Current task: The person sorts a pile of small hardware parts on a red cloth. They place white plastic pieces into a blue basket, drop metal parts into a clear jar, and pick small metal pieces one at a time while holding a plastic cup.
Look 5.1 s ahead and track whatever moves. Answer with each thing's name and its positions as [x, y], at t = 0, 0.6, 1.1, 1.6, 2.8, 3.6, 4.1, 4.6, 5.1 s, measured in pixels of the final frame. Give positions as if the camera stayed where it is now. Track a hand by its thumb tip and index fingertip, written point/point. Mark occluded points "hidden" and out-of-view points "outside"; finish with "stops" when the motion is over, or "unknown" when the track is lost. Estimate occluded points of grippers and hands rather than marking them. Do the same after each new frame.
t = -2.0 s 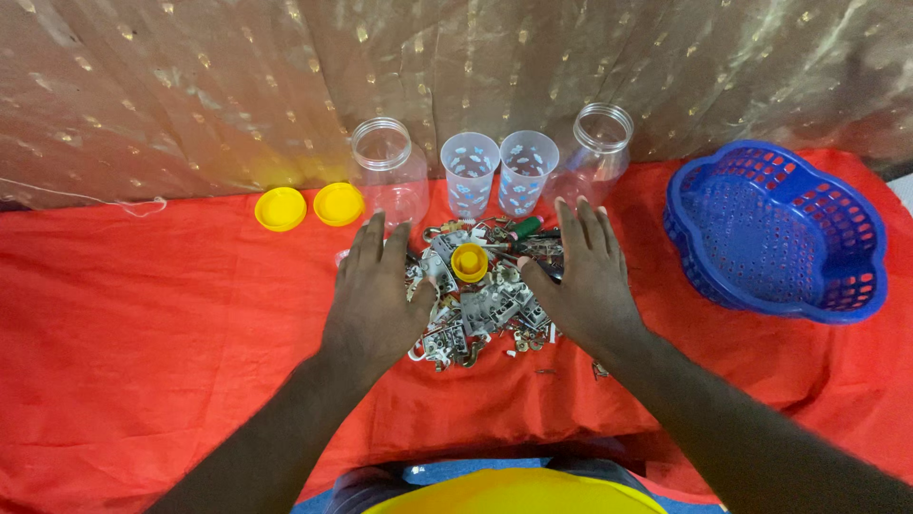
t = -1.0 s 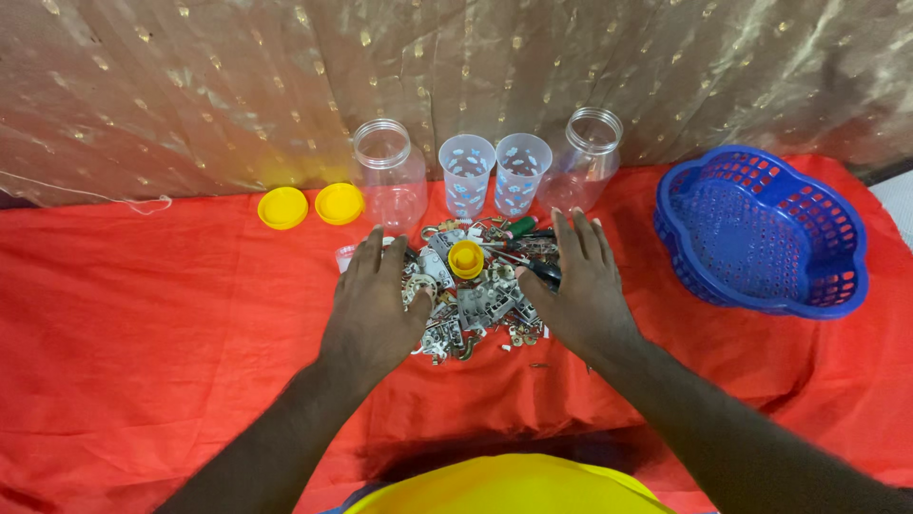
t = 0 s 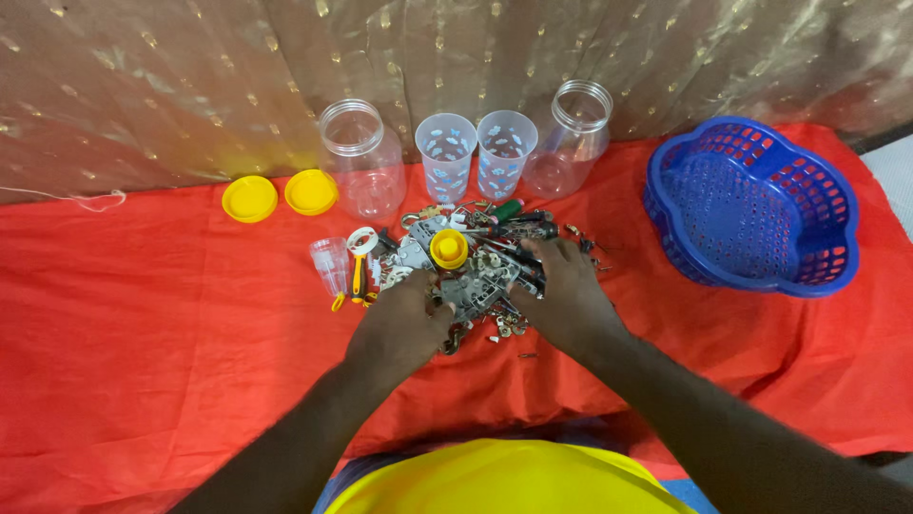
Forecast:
blue plastic basket: [752, 207] [752, 207] [752, 207] [752, 207] [752, 207] [752, 207] [716, 211] [751, 202] [735, 206]
grey-white plastic piece: [459, 296] hidden hidden [489, 254] [571, 241] [674, 226] [663, 227] [673, 254] [651, 256]
left hand: [450, 308]/[434, 281] [461, 319]/[441, 277] [457, 301]/[447, 269] [455, 244]/[489, 274] [558, 253]/[559, 256] [619, 249]/[618, 253] [603, 283]/[616, 247] [630, 309]/[642, 251] [621, 309]/[617, 245]
right hand: [514, 291]/[529, 241] [505, 320]/[508, 271] [511, 312]/[514, 259] [498, 283]/[492, 258] [577, 247]/[564, 253] [673, 227]/[677, 239] [658, 230]/[658, 242] [661, 272]/[682, 266] [641, 273]/[662, 267]

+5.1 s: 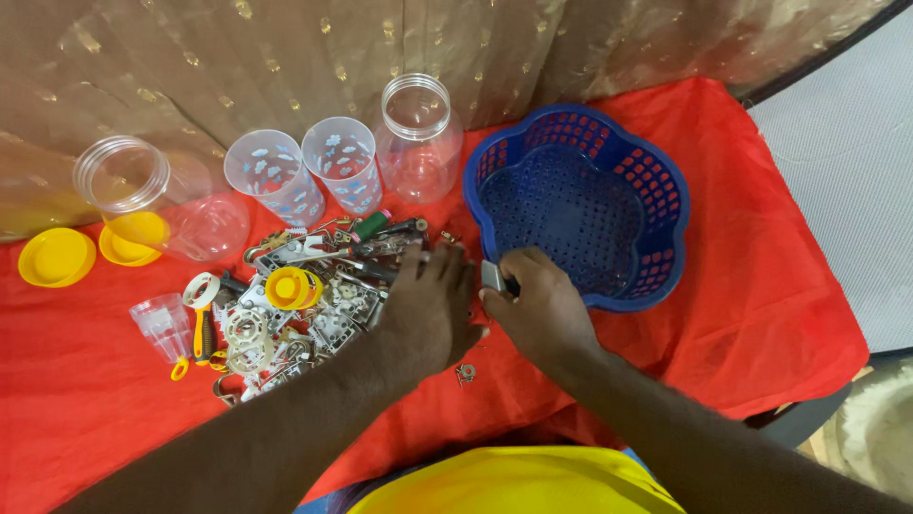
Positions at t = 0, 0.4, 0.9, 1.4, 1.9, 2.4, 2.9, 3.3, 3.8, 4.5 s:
blue plastic basket: [576, 207] [597, 204] [579, 208] [570, 218] stops
grey-white plastic piece: [492, 277] [517, 270] [502, 285] [488, 291] [507, 219] [496, 214] [482, 213] stops
grey-white plastic piece: [387, 323] [387, 323] [387, 323] [387, 323] [387, 323] [387, 323] [387, 323] [387, 323] [381, 328] [361, 300]
left hand: [479, 333]/[467, 264] [485, 379]/[491, 303] [478, 309]/[474, 243] [473, 328]/[471, 283] [462, 330]/[451, 285] [386, 343]/[371, 303] [301, 383]/[291, 358] [328, 378]/[314, 362] [311, 360]/[309, 341] [329, 304]/[348, 295]
right hand: [489, 295]/[510, 285] [511, 285]/[529, 276] [499, 301]/[513, 289] [484, 310]/[498, 300] [507, 223]/[503, 220] [509, 221]/[500, 192] [499, 215]/[495, 192] [393, 344]/[375, 320] [380, 338]/[371, 323] [391, 306]/[377, 297]

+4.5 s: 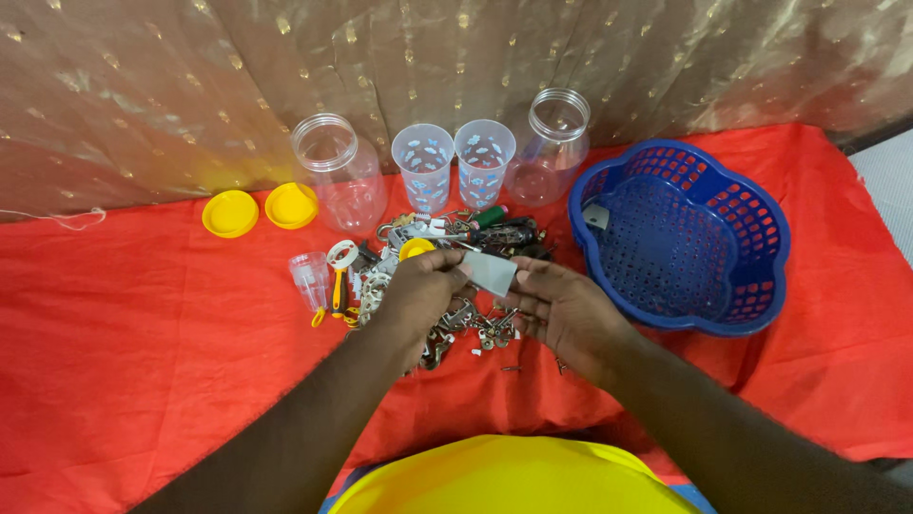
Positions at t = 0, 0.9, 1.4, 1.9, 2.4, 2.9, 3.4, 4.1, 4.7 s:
grey-white plastic piece: [488, 271] [606, 213] [611, 245] stops
grey-white plastic piece: hidden hidden hidden [473, 295] [467, 276] [483, 272] [492, 278] [613, 238] [628, 266]
left hand: [465, 269]/[478, 265] [486, 283]/[483, 280] [465, 310]/[471, 297] [470, 302]/[473, 291] [451, 274]/[454, 259] [454, 284]/[460, 262] [475, 290]/[478, 283] [458, 307]/[454, 303] [457, 309]/[454, 307]
right hand: [526, 276]/[508, 269] [627, 226]/[621, 216] [622, 248]/[620, 245] [621, 251]/[625, 249] [603, 232]/[606, 222] [496, 276]/[495, 273] [493, 293]/[508, 264] [620, 248]/[630, 226] [625, 276]/[633, 257]

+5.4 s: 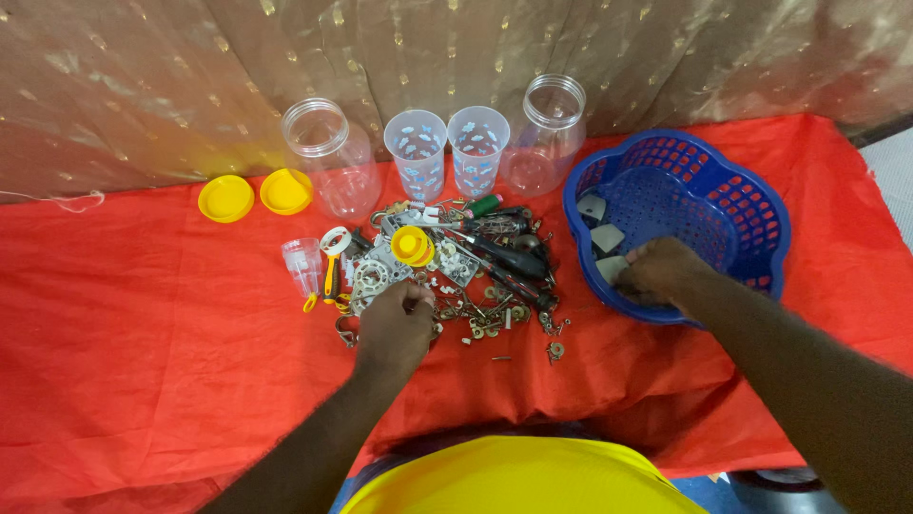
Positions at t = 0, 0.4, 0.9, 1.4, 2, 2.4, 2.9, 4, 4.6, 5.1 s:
grey-white plastic piece: [456, 263] [456, 263] [456, 263] [452, 268] [457, 277] [458, 276] [463, 278] [605, 211] [648, 272] [641, 286]
left hand: [428, 301]/[429, 301] [396, 302]/[389, 298] [417, 326]/[413, 310] [402, 312]/[401, 312] [441, 284]/[441, 262] [453, 285]/[453, 270] [459, 287]/[466, 276] [456, 280]/[462, 281] [458, 283]/[463, 284] [457, 283]/[462, 289]
right hand: [618, 281]/[622, 272] [621, 251]/[637, 234] [471, 294]/[469, 275] [465, 281]/[467, 275] [484, 275]/[475, 280] [479, 277]/[471, 278] [473, 287]/[469, 279] [605, 223]/[619, 197] [650, 279]/[658, 263] [645, 284]/[649, 279]

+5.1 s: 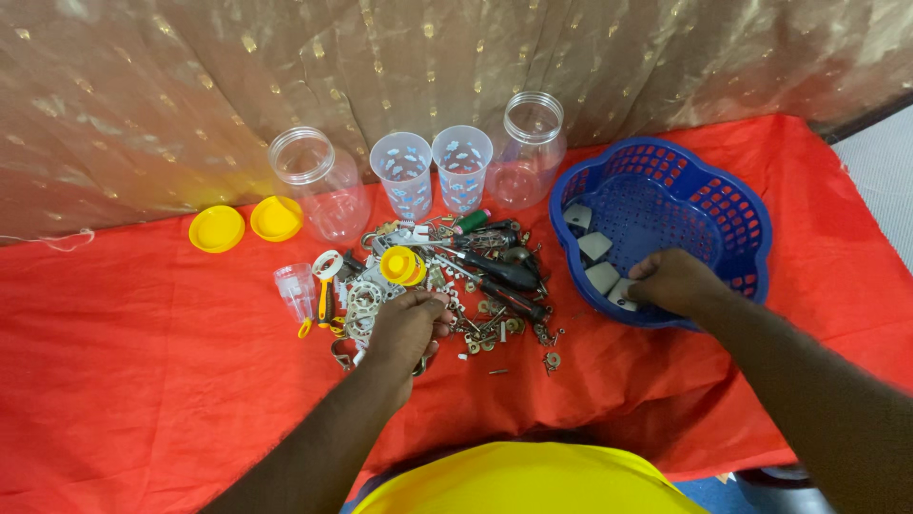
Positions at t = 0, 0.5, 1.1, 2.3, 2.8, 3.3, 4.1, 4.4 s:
grey-white plastic piece: hidden hidden [367, 290] [419, 308] [436, 312] [453, 302] [498, 287] [572, 232]
left hand: [443, 303]/[449, 309] [384, 287]/[385, 286] [382, 289]/[367, 271] [405, 300]/[415, 301] [421, 287]/[446, 326] [441, 298]/[443, 313] [486, 281]/[488, 291] [496, 269]/[505, 288]
right hand: [629, 292]/[633, 287] [637, 288]/[630, 280] [633, 293]/[633, 283] [471, 298]/[465, 269] [460, 317]/[460, 307] [469, 317]/[469, 301] [492, 316]/[497, 264] [560, 249]/[582, 217]

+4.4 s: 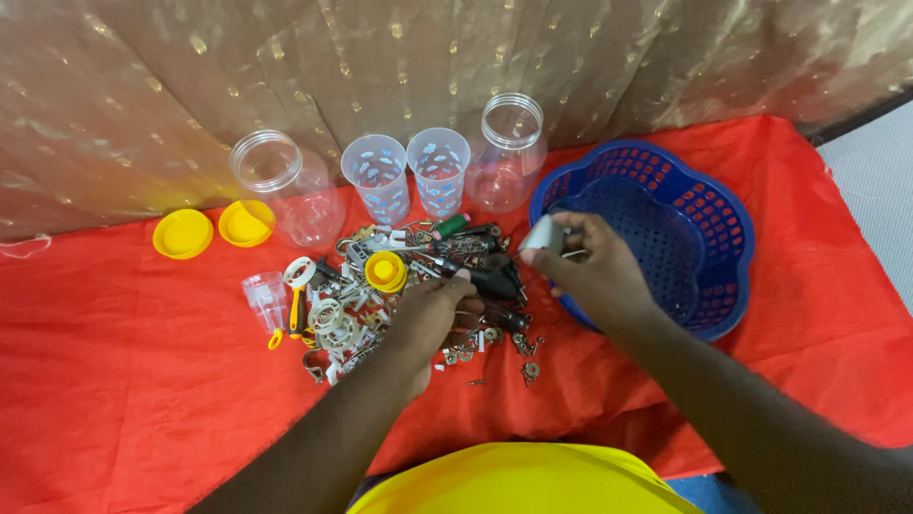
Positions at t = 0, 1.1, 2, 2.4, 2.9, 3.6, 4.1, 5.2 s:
grey-white plastic piece: [541, 238] [575, 213] [568, 225] [564, 233] stops
grey-white plastic piece: [375, 362] [375, 362] [375, 362] [375, 362] [375, 362] [387, 336] [396, 317] [420, 310]
left hand: [465, 277]/[475, 295] [439, 305]/[451, 316] [380, 324]/[389, 327] [311, 346]/[322, 349] [302, 365]/[310, 365] [383, 378]/[372, 347] [372, 316]/[378, 300] [390, 324]/[394, 304]
right hand: [528, 256]/[553, 223] [579, 230]/[573, 204] [534, 255]/[526, 236] [424, 386]/[410, 347] [433, 353]/[407, 330] [471, 370]/[460, 351] [430, 366]/[425, 332] [420, 336]/[416, 294]

